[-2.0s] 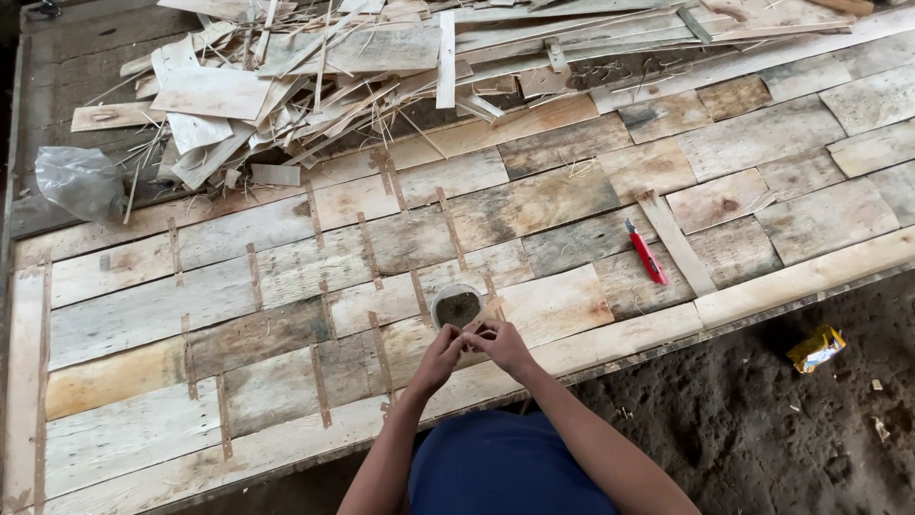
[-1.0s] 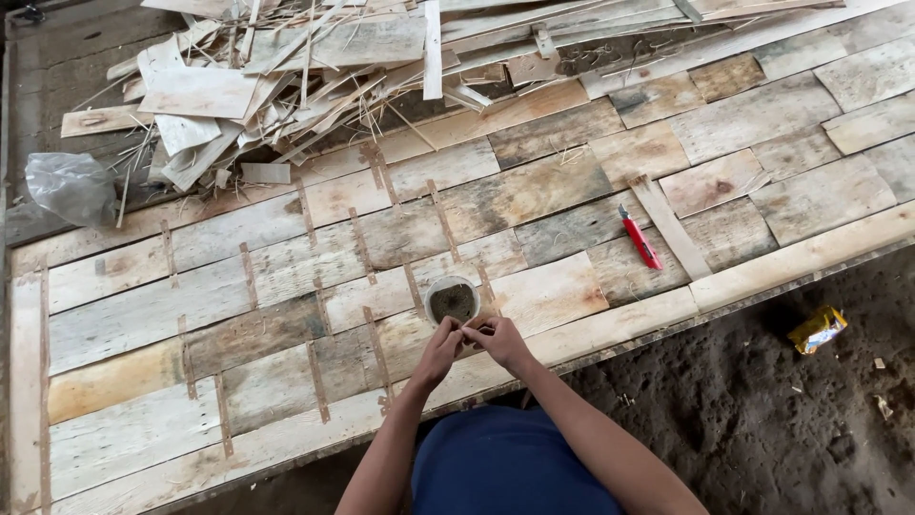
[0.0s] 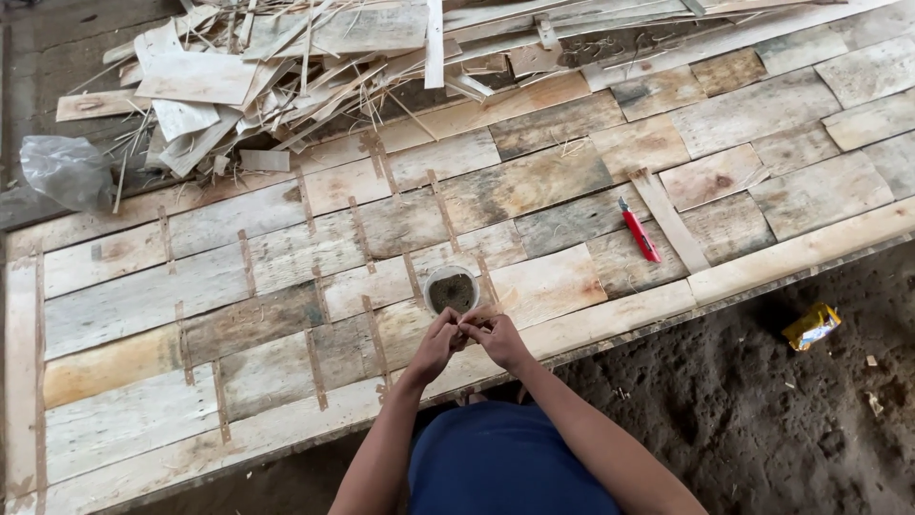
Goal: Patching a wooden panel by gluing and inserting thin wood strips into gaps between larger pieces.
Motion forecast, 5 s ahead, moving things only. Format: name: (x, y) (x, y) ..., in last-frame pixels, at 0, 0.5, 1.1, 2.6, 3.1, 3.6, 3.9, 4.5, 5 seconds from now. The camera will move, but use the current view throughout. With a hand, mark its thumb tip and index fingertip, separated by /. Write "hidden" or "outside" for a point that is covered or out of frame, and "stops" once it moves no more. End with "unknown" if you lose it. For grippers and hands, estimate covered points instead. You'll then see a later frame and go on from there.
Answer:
small roll of brown tape: hidden (433, 331) (416, 329) (414, 344) stops
strip of brown paper tape: hidden (482, 311) (516, 294) (441, 293) (432, 289) (432, 284) (432, 285) (442, 288) (460, 295)
left hand: (457, 331)/(462, 325) (435, 324)/(438, 321) (428, 321)/(415, 316) (457, 328)/(463, 307) (468, 328)/(465, 294) (472, 328)/(465, 290) stops
right hand: (457, 325)/(458, 324) (480, 309)/(483, 307) (509, 307)/(512, 307) (469, 300)/(477, 295) (461, 294)/(475, 292) (466, 292)/(470, 286) (459, 295)/(467, 286) (470, 299)/(485, 288) (491, 299)/(500, 288)

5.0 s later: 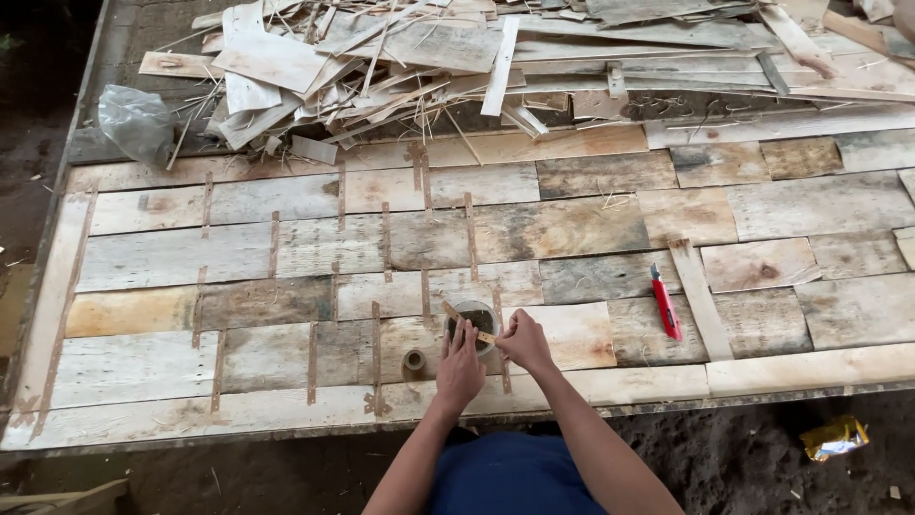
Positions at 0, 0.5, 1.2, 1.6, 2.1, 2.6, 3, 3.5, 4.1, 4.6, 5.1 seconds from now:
strip of brown paper tape: (470, 329) (491, 334) (558, 316) (579, 297) (589, 277) (583, 270) (599, 265) (577, 272) (558, 276) (544, 280) (541, 281)
left hand: (479, 365)/(473, 322) (479, 360)/(470, 320) (498, 333)/(503, 314) (581, 305)/(586, 298) (584, 279)/(571, 264) (584, 272)/(571, 258) (565, 284)/(556, 266) (559, 292)/(551, 275) (554, 314)/(539, 299) (548, 320)/(531, 317) (544, 320)/(532, 318)
right hand: (500, 340)/(512, 331) (517, 340)/(529, 327) (574, 312)/(582, 301) (591, 302)/(590, 292) (595, 279)/(595, 271) (593, 272)/(595, 261) (607, 262)/(608, 250) (607, 261)/(605, 247) (569, 239)/(569, 228) (541, 247)/(540, 237) (538, 246)/(537, 238)

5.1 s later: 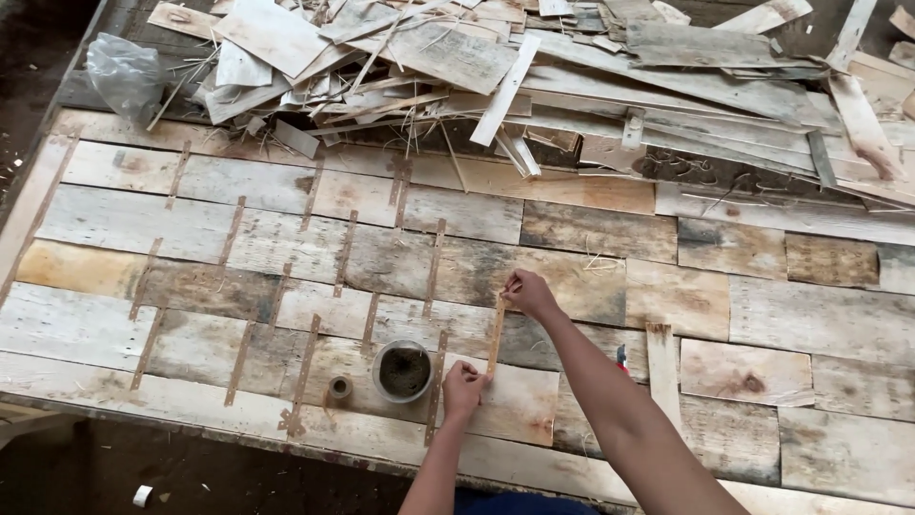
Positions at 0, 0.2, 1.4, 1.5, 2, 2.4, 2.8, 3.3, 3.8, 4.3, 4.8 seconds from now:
left hand: (487, 379)/(476, 374) (487, 379)/(476, 373) (490, 378)/(477, 374) (492, 378)/(478, 375) (490, 378)/(478, 375) (483, 356)/(485, 351) (479, 351)/(491, 330) stops
right hand: (503, 298)/(504, 288) (503, 297)/(504, 288) (502, 298)/(510, 298) (499, 299)/(508, 299) (497, 302)/(507, 298) (498, 298)/(509, 298) (498, 299)/(510, 302) (501, 306)/(515, 311) (501, 314)/(516, 323) (503, 322)/(518, 344) (497, 350)/(509, 367)

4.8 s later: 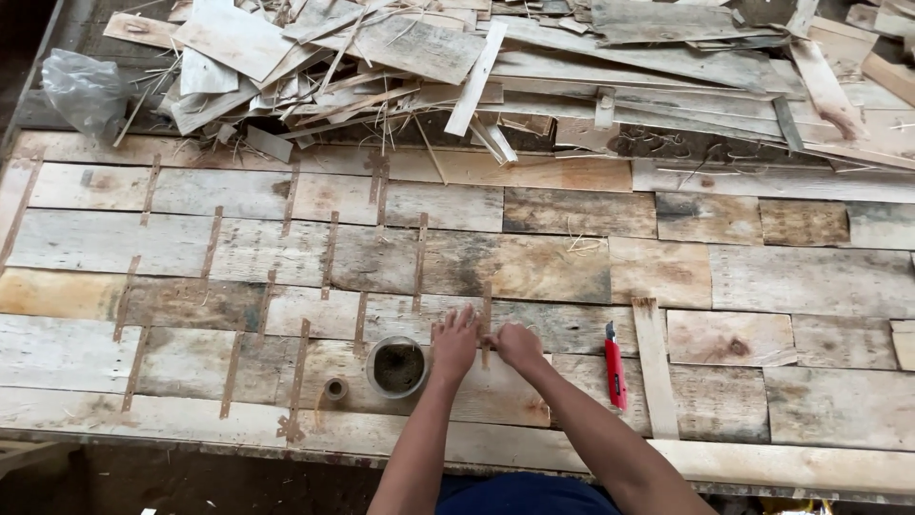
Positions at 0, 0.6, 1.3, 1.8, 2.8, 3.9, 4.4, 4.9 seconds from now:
left hand: (472, 337)/(479, 318) (469, 336)/(480, 319) (471, 371)/(484, 340) (485, 390)/(489, 359) (485, 390)/(490, 361) (483, 388)/(489, 360) (480, 383)/(491, 361) (482, 390)/(488, 363)
right hand: (486, 337)/(499, 352) (484, 346)/(500, 365) (491, 362)/(495, 370) (499, 370)/(478, 344) (495, 340)/(480, 309) (502, 332)/(485, 311) (500, 365)/(484, 345) (526, 343)/(519, 334)

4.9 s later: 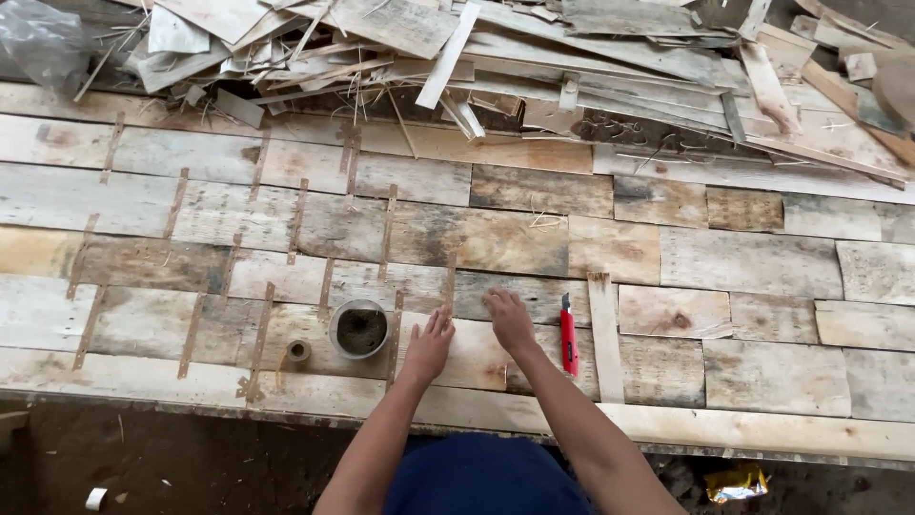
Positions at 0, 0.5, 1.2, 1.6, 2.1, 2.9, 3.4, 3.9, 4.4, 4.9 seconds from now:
small bunch of wood splinters: (543, 220) (543, 220) (543, 220) (543, 220) (543, 220) (543, 220) (541, 215) (543, 222) (615, 159) hidden
left hand: (444, 350)/(452, 325) (442, 345)/(453, 326) (439, 345)/(452, 325) (438, 342)/(452, 326) (438, 341)/(451, 326) (429, 356)/(436, 299) (420, 339)/(438, 291) (427, 345)/(440, 289) (421, 343)/(440, 290) (430, 349)/(441, 290)
right hand: (489, 305)/(482, 297) (490, 306)/(494, 307) (533, 352)/(532, 346) (528, 391)/(537, 384) (535, 370)/(534, 362) (545, 256)/(553, 237) (526, 230)/(525, 212) (531, 227)/(529, 226) (601, 163)/(611, 148) (530, 216)/(534, 219)

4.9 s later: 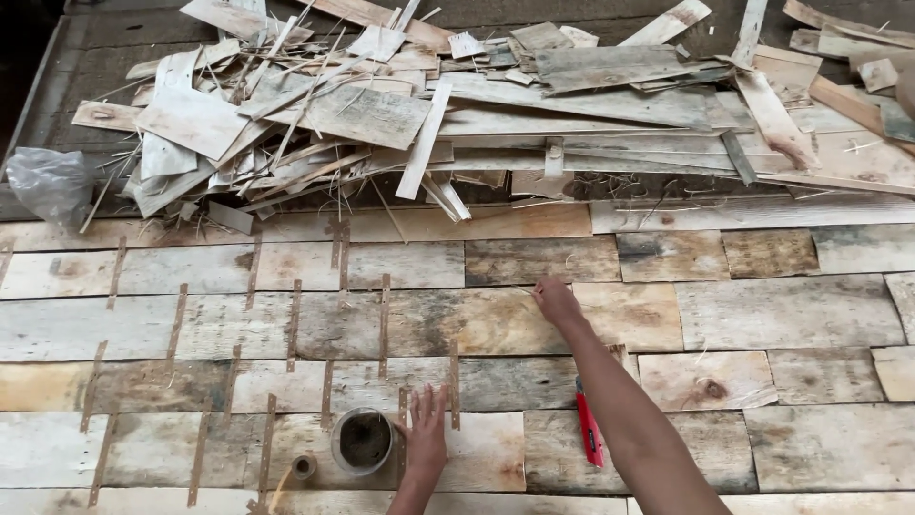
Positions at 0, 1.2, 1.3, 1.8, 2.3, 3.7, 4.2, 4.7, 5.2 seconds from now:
thin wood splinter: (528, 292) (585, 245) hidden hidden hidden hidden hidden hidden hidden
left hand: (441, 452)/(445, 387) (431, 443)/(446, 385) (431, 447)/(445, 386) (434, 449)/(445, 385) (428, 445)/(447, 384) (432, 436)/(448, 385) (440, 452)/(466, 419) (419, 496)/(418, 495) (326, 471)/(307, 451)
right hand: (531, 291)/(536, 293) (573, 246)/(571, 253) (616, 231)/(629, 224) (586, 310)/(587, 299) (623, 299)/(620, 300) (609, 279)/(608, 292) (579, 418)/(599, 408) (569, 437)/(583, 432) (564, 445)/(584, 446)

